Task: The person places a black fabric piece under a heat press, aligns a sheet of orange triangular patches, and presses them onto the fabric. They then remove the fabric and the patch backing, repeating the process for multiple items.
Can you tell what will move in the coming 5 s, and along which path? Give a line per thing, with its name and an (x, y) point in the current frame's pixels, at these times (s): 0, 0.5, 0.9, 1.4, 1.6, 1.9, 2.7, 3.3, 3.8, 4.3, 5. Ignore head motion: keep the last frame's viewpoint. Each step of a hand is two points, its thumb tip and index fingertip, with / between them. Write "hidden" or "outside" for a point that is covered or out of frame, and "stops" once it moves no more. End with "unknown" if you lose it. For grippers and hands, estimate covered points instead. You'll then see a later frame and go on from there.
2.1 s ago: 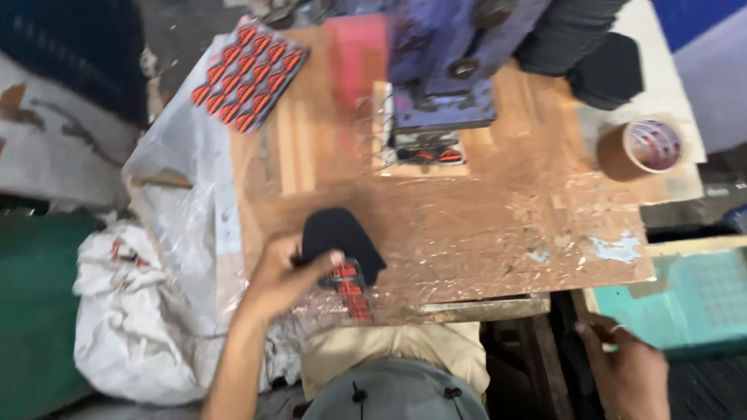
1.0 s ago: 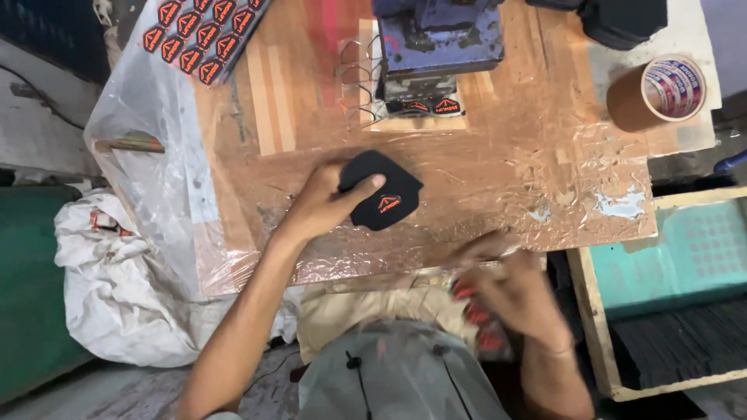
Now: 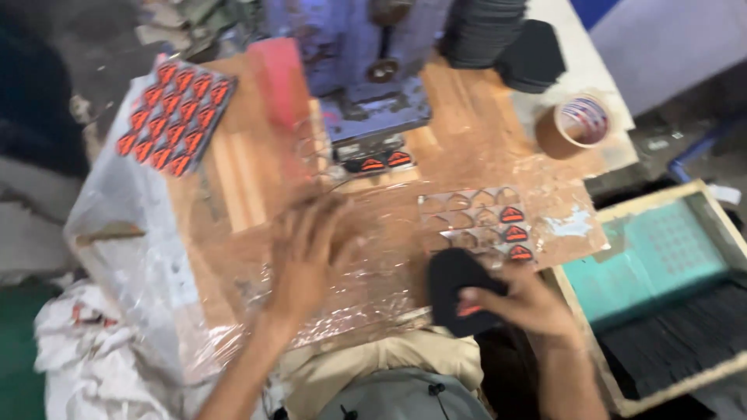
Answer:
clear sheet of orange patches: (476, 228) (476, 228) (476, 228) (476, 228) (476, 228) (476, 228) (511, 223) (286, 223) (330, 168) (327, 173) (326, 165)
clear sheet of orange patches: (344, 154) (354, 156) (235, 244) (204, 244) stops
black fabric piece: (364, 163) (368, 165) (236, 238) (201, 233) stops
black fabric piece: hidden hidden (516, 63) (380, 211) (359, 166) stops
left hand: (363, 240)/(347, 201) (358, 186)/(370, 168) (243, 288)/(248, 267) (276, 265)/(248, 223) (354, 210)/(334, 163) (358, 213)/(346, 170) (356, 212)/(343, 172) (355, 219)/(345, 176) (351, 211)/(342, 171) (349, 210)/(345, 171) (338, 213)/(329, 178)
right hand: (472, 286)/(469, 278) (566, 198)/(584, 176) (532, 89)/(533, 72) (392, 287)/(397, 239) (383, 221)/(382, 171) (388, 211)/(383, 165) (545, 245)/(577, 237) (361, 213)/(351, 202) (389, 180)/(391, 158) (386, 180)/(386, 161) (395, 190)/(391, 166)

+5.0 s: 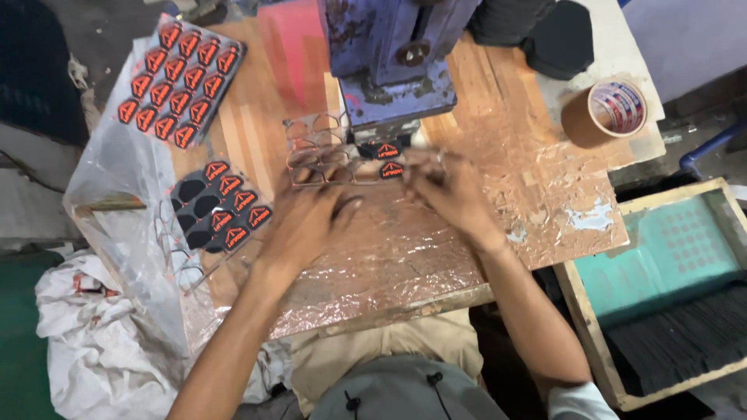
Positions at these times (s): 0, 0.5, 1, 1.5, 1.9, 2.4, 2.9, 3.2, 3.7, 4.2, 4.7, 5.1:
clear sheet of orange patches: (343, 149) (339, 152) (339, 152) (339, 152) (339, 152) (360, 170) (351, 178) (249, 239) (206, 249) stops
clear sheet of orange patches: (210, 222) (182, 277) (357, 244) (464, 221) (479, 186) (537, 210) (537, 210) (537, 210) (537, 210) (537, 210) (517, 250) (347, 169)
black fabric piece: (208, 211) (153, 279) (359, 227) (342, 219) hidden hidden hidden hidden hidden hidden hidden hidden
black fabric piece: (379, 149) (379, 149) (379, 149) (379, 149) (379, 149) (391, 141) (332, 129) (254, 201) (224, 203) stops
black fabric piece: hidden hidden hidden hidden hidden hidden (556, 55) (469, 156) (374, 146) (386, 148) stops
left hand: (352, 200)/(343, 162) (205, 283)/(177, 256) (354, 197)/(350, 213) (377, 252)/(373, 215) (158, 249)/(131, 225) (390, 147)/(370, 88) (354, 164)/(329, 107) (266, 230)/(229, 176) (370, 186)/(354, 141) (373, 193)/(360, 152) (372, 199)/(365, 158) (372, 203)/(364, 160)
right hand: (412, 177)/(408, 151) (412, 270)/(405, 232) (386, 212)/(376, 197) (509, 234)/(509, 235) (525, 191)/(527, 186) (590, 190)/(615, 166) (562, 81)/(565, 66) (505, 200)/(506, 183) (401, 192)/(397, 143) (418, 191)/(419, 159) (571, 259)/(564, 245) (398, 162)/(389, 156)

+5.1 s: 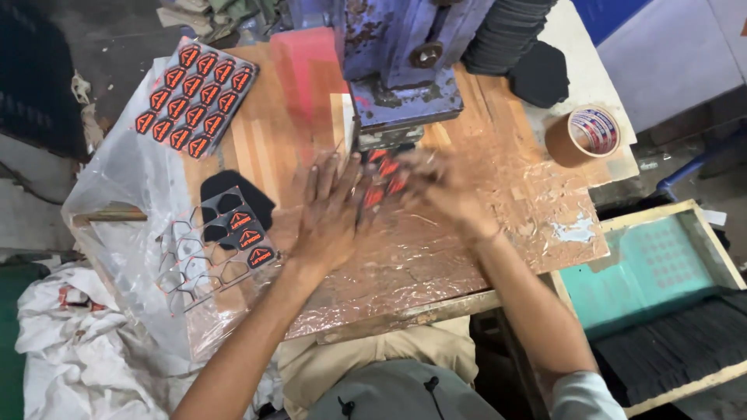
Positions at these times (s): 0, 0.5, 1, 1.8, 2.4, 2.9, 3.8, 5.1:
clear sheet of orange patches: (216, 251) (216, 251) (216, 251) (216, 254) (351, 265) (359, 295) (507, 207) (537, 212)
clear sheet of orange patches: (356, 181) (363, 136) (356, 137) (233, 216) stops
black fabric piece: (236, 207) (236, 207) (236, 207) (265, 208) (361, 221) (361, 231) hidden hidden
left hand: (378, 213)/(371, 173) (380, 205)/(364, 160) (382, 206)/(368, 161) (315, 211)/(265, 163) (354, 214)/(358, 212) (363, 211)/(358, 212) (362, 207)/(354, 174) (376, 209)/(357, 163)
right hand: (403, 176)/(394, 171) (426, 153)/(427, 134) (427, 152)/(424, 146) (458, 201)/(455, 188) (385, 234)/(380, 216) (405, 301)/(403, 295) (565, 197)/(563, 186) (407, 220)/(407, 171)

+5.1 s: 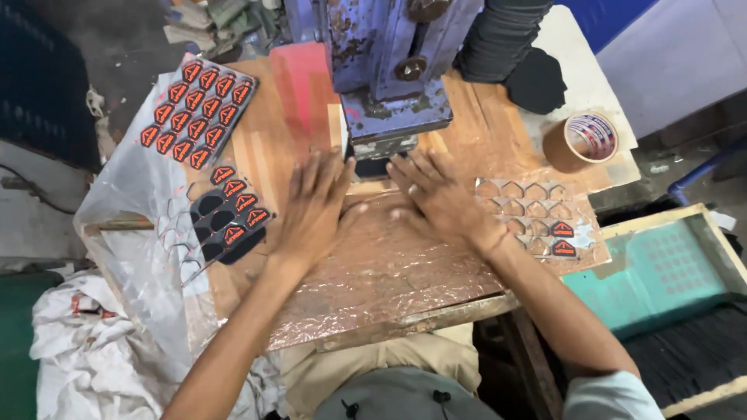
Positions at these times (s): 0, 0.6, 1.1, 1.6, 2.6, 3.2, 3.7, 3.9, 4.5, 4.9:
clear sheet of orange patches: (525, 218) (525, 218) (547, 224) (298, 173) (336, 148) stops
clear sheet of orange patches: (214, 224) (214, 224) (214, 224) (214, 224) (214, 224) (214, 224) (191, 246) (320, 259) (381, 356) (509, 190)
black fabric piece: (230, 229) (230, 229) (230, 229) (230, 229) (230, 229) (230, 229) (200, 261) (323, 265) (364, 234) (328, 228)
left hand: (362, 210)/(343, 163) (368, 204)/(358, 164) (369, 209)/(362, 169) (365, 210)/(363, 175) (363, 205)/(359, 165) (361, 204)/(357, 163) (214, 239)/(185, 228) (332, 251)/(306, 231) (371, 222)/(366, 213) (329, 227)/(324, 213)
right hand: (394, 222)/(394, 172) (397, 192)/(399, 163) (573, 242)/(603, 224) (377, 196)/(364, 178) (396, 170)/(399, 160) (401, 172)/(401, 161) (417, 265)/(410, 239) (375, 264)/(371, 236) (436, 346)/(433, 342) (552, 218)/(549, 212)

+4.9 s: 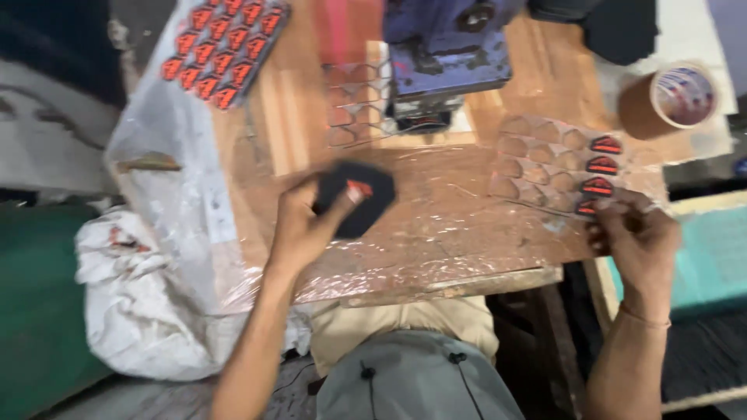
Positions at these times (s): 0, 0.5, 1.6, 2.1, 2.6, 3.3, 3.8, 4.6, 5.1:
clear sheet of orange patches: (373, 103) (373, 103) (373, 103) (372, 112) (231, 182) stops
clear sheet of orange patches: (557, 169) (552, 171) (574, 204) (574, 204) (574, 204) (574, 204) (607, 207) (377, 145) (379, 150)
black fabric piece: (354, 199) (327, 184) hidden hidden hidden hidden hidden hidden hidden
black fabric piece: (423, 121) (423, 121) (423, 121) (426, 130) (264, 155) stops
black fabric piece: hidden hidden hidden (611, 32) (424, 143) (414, 125) stops
left hand: (355, 199)/(351, 183) (331, 190)/(311, 157) (352, 178)/(333, 140) (388, 155)/(408, 134) (334, 203)/(323, 162) (401, 178)/(391, 129) (396, 177)/(389, 131) (382, 171)/(390, 131) (383, 168)/(393, 128)
right hand: (603, 205)/(600, 197) (592, 185)/(606, 181) (624, 168)/(667, 144) (612, 68)/(620, 45) (423, 226)/(438, 167) (429, 171)/(435, 126) (661, 228)/(662, 223) (431, 154)/(436, 126) (434, 155)/(439, 129)

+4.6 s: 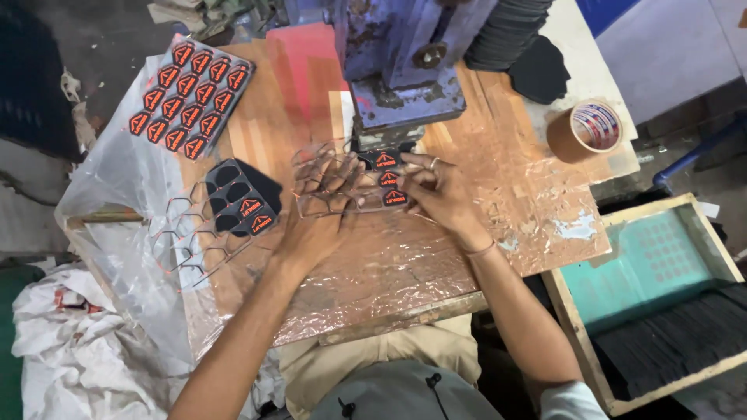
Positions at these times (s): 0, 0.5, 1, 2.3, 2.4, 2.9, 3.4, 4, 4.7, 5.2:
clear sheet of orange patches: (212, 225) (212, 225) (212, 225) (320, 259) (314, 265) (456, 252) (488, 233) (540, 203) stops
clear sheet of orange patches: (350, 177) (353, 182) (355, 180) (357, 176) (357, 176) (357, 176) (357, 176) (367, 193) (317, 234) (314, 235)
black fabric piece: (243, 196) (243, 196) (243, 196) (340, 236) (339, 231) (244, 244) hidden hidden hidden hidden
black fabric piece: (383, 157) (383, 157) (383, 157) (383, 157) (383, 157) (383, 157) (383, 157) (385, 149) (332, 177) (331, 181)
brown tape roll: (585, 131) (585, 131) (585, 131) hidden hidden hidden hidden (621, 113) outside hidden
left hand: (358, 201)/(362, 164) (358, 199)/(364, 162) (356, 197)/(363, 161) (344, 199)/(344, 204) (347, 207)/(343, 214) (221, 225)/(213, 201) (285, 172)/(229, 126) (381, 155)/(367, 119) (326, 199)/(328, 193) (328, 203)/(327, 196)
right hand: (400, 182)/(402, 156) (404, 183)/(405, 159) (406, 183)/(403, 158) (361, 242)/(361, 232) (362, 263)/(359, 254) (493, 245)/(484, 230) (535, 217)/(524, 197) (580, 159)/(612, 126) outside unknown

